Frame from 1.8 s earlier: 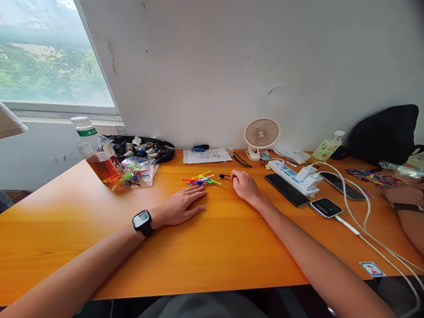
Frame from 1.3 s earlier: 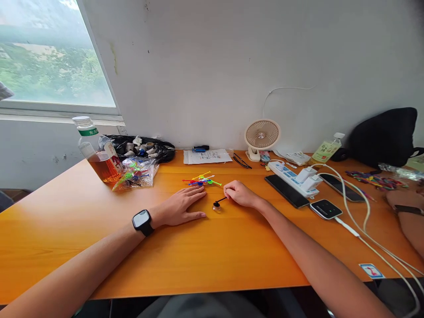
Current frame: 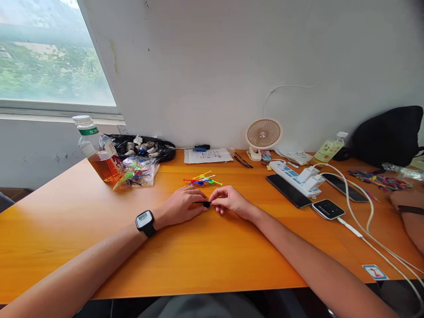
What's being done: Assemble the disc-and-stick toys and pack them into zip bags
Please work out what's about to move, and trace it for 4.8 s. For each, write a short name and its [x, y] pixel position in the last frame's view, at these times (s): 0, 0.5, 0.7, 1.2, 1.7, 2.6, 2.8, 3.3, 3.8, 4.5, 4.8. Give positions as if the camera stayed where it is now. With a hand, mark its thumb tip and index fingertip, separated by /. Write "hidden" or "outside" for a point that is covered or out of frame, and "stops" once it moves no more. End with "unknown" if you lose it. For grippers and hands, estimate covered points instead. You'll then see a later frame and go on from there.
clear zip bag: hidden hidden hidden hidden hidden [222, 155] [222, 155] [222, 155] [222, 154] [209, 149] [215, 168]
left hand: [208, 208]/[211, 206] [208, 208]/[208, 208] [207, 209]/[209, 211] [205, 201]/[207, 188] [193, 185]/[196, 180] [201, 178]/[204, 175] [203, 183]/[207, 180] [196, 172]/[201, 176] [197, 171]/[201, 177] [207, 146]/[208, 143] [201, 149]/[199, 152]
right hand: [211, 204]/[210, 203] [212, 203]/[211, 202] [211, 205]/[211, 204] [214, 185]/[213, 194] [231, 173]/[232, 181] [231, 163]/[228, 161] [230, 164]/[228, 164] [225, 166]/[219, 160] [221, 166]/[218, 159] [213, 147]/[207, 139] [220, 155]/[213, 150]

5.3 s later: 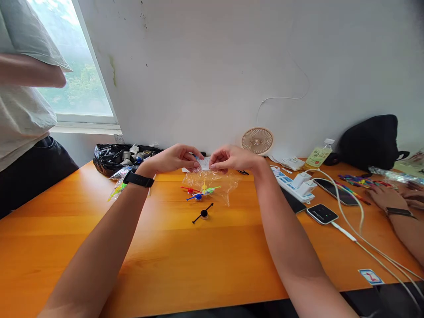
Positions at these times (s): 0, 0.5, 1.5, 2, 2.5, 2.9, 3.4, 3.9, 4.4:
clear zip bag: [209, 181] [204, 173] [193, 182] [190, 182] [200, 157] [200, 162] [201, 163] [201, 147] [198, 139]
left hand: [203, 165]/[205, 162] [202, 161]/[194, 162] [192, 152]/[197, 150] [192, 154]/[196, 151] [195, 163]/[189, 165] [189, 175]/[181, 178] [189, 178]/[188, 177] [191, 149]/[189, 149] [185, 128]/[181, 137]
right hand: [212, 171]/[213, 171] [210, 169]/[206, 165] [199, 169]/[191, 160] [196, 164]/[195, 164] [204, 158]/[208, 159] [208, 154]/[213, 154] [211, 155]/[213, 157] [214, 144]/[216, 149] [211, 142]/[214, 144]

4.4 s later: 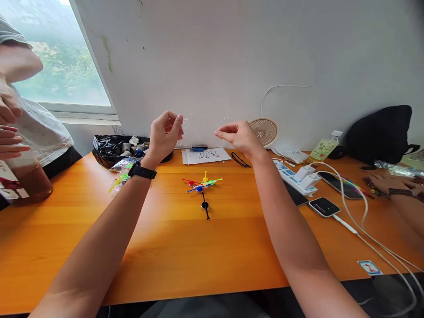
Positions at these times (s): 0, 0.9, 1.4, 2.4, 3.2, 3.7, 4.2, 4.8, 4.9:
yellow disc-and-stick spinner: [205, 179] [205, 179] [205, 179] [205, 177] hidden hidden [182, 158] hidden hidden
red disc-and-stick spinner: [191, 183] [191, 183] [191, 183] [191, 183] [191, 183] [190, 181] [207, 144] hidden hidden
clear zip bag: [199, 129] [206, 137] [199, 139] [176, 159] [189, 154] [174, 147] [186, 155] [178, 150] [176, 150]
left hand: [185, 117]/[181, 126] [181, 111]/[194, 120] [205, 139]/[201, 112] [180, 165]/[179, 148] [192, 163]/[195, 143] [177, 153]/[176, 137] [187, 162]/[190, 144] [179, 157]/[182, 140] [177, 157]/[178, 141]
right hand: [212, 132]/[216, 135] [228, 122]/[184, 127] [214, 117]/[186, 130] [209, 180]/[209, 177] [202, 145]/[200, 145] [194, 186]/[197, 184] [212, 144]/[213, 147] [204, 177]/[200, 176] [209, 202]/[201, 200]

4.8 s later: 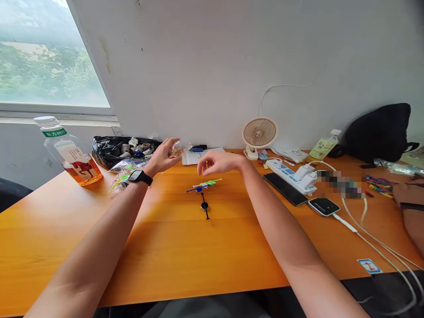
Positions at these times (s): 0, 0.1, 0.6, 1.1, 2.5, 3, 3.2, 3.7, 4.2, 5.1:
black disc-and-stick spinner: [205, 205] [205, 205] [207, 204] [225, 115] hidden hidden hidden hidden [176, 176] [187, 181]
yellow disc-and-stick spinner: hidden hidden hidden [176, 163] hidden hidden hidden hidden [169, 181] [182, 181]
red disc-and-stick spinner: hidden hidden hidden [179, 160] [170, 176] [170, 176] [171, 176] [173, 177] [175, 178] [189, 178]
green disc-and-stick spinner: [211, 182] [211, 182] [211, 182] [211, 182] [215, 152] [222, 123] [231, 116] [193, 148] [234, 178] [221, 151]
clear zip bag: [177, 150] [174, 150] [175, 154] [182, 155] [180, 161] [180, 160] [181, 160] [181, 161] [174, 173] [189, 176]
left hand: [178, 157]/[181, 141] [176, 157]/[177, 142] [177, 160]/[179, 146] [183, 160]/[187, 144] [183, 163]/[188, 148] [185, 163]/[189, 147] [185, 162]/[190, 147] [186, 160]/[191, 146] [187, 162]/[191, 153] [193, 161]/[192, 163]
right hand: [203, 177]/[199, 177] [209, 202]/[200, 200] [211, 208]/[207, 206] [231, 110]/[234, 116] [218, 152]/[218, 150] [226, 125]/[227, 124] [235, 112]/[236, 114] [201, 130]/[205, 132] [214, 171]/[208, 170] [219, 153]/[220, 150]

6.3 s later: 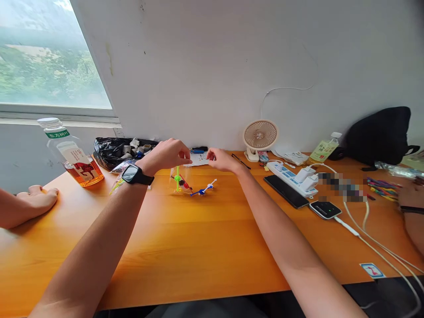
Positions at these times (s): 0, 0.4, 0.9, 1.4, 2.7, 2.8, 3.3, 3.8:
black disc-and-stick spinner: [182, 182] [189, 179] [196, 182] [195, 179] hidden hidden hidden hidden
yellow disc-and-stick spinner: [174, 183] [183, 186] [190, 188] [189, 185] [205, 187] stops
red disc-and-stick spinner: [186, 185] [193, 182] [200, 185] [199, 182] [212, 183] stops
green disc-and-stick spinner: [178, 178] [185, 175] [193, 177] [191, 177] [205, 180] [204, 180] [205, 181] [202, 183]
white disc-and-stick spinner: [210, 185] [215, 183] [211, 141] [197, 172] hidden hidden hidden hidden
blue disc-and-stick spinner: [201, 192] [201, 192] [201, 192] [201, 192] [211, 149] [211, 151] hidden hidden
clear zip bag: [181, 177] [187, 175] [194, 177] [193, 176] [207, 176] [207, 176] [207, 178] [204, 179]
left hand: [189, 162]/[186, 163] [195, 162]/[193, 162] [201, 161]/[203, 164] [197, 157]/[198, 160] [216, 164]/[214, 167] [217, 166]/[214, 167] [209, 163]/[211, 169] [206, 164]/[207, 171]
right hand: [212, 165]/[207, 163] [212, 189]/[214, 185] [209, 138]/[214, 139] [210, 168]/[208, 170] [208, 157]/[208, 155] [210, 160]/[209, 160] [214, 165]/[212, 168] [209, 164]/[208, 168]

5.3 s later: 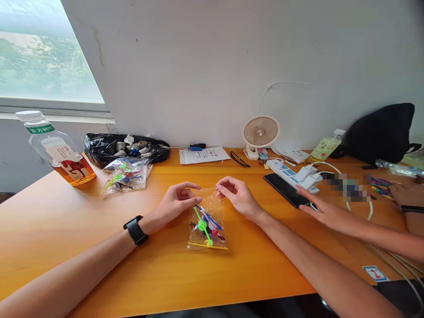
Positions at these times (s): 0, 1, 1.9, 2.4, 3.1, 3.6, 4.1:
black disc-and-stick spinner: [208, 231] [201, 239] [206, 230] [206, 231] [209, 228] [205, 227] [204, 233]
yellow disc-and-stick spinner: [208, 246] [201, 255] [211, 243] [212, 244] [212, 241] [204, 239] [203, 245]
red disc-and-stick spinner: [215, 233] [209, 241] [217, 229] [219, 232] [217, 228] [212, 228] [212, 233]
green disc-and-stick spinner: [202, 225] [195, 233] [202, 225] [204, 226] [204, 222] [198, 220] [199, 224]
blue disc-and-stick spinner: [207, 218] [204, 227] [209, 218] [210, 219] [210, 215] [205, 213] [205, 218]
clear zip bag: [207, 223] [201, 229] [208, 220] [210, 223] [210, 220] [204, 219] [203, 225]
left hand: [204, 199]/[202, 192] [197, 193]/[199, 193] [198, 193]/[197, 194] [200, 195]/[201, 195] [203, 196]/[202, 195] [200, 193]/[199, 194] [204, 198]/[204, 203]
right hand: [215, 188]/[218, 188] [208, 200]/[210, 199] [251, 188]/[254, 191] [215, 184]/[213, 193] [214, 193]/[211, 192] [216, 193]/[213, 194] [207, 200]/[211, 204]

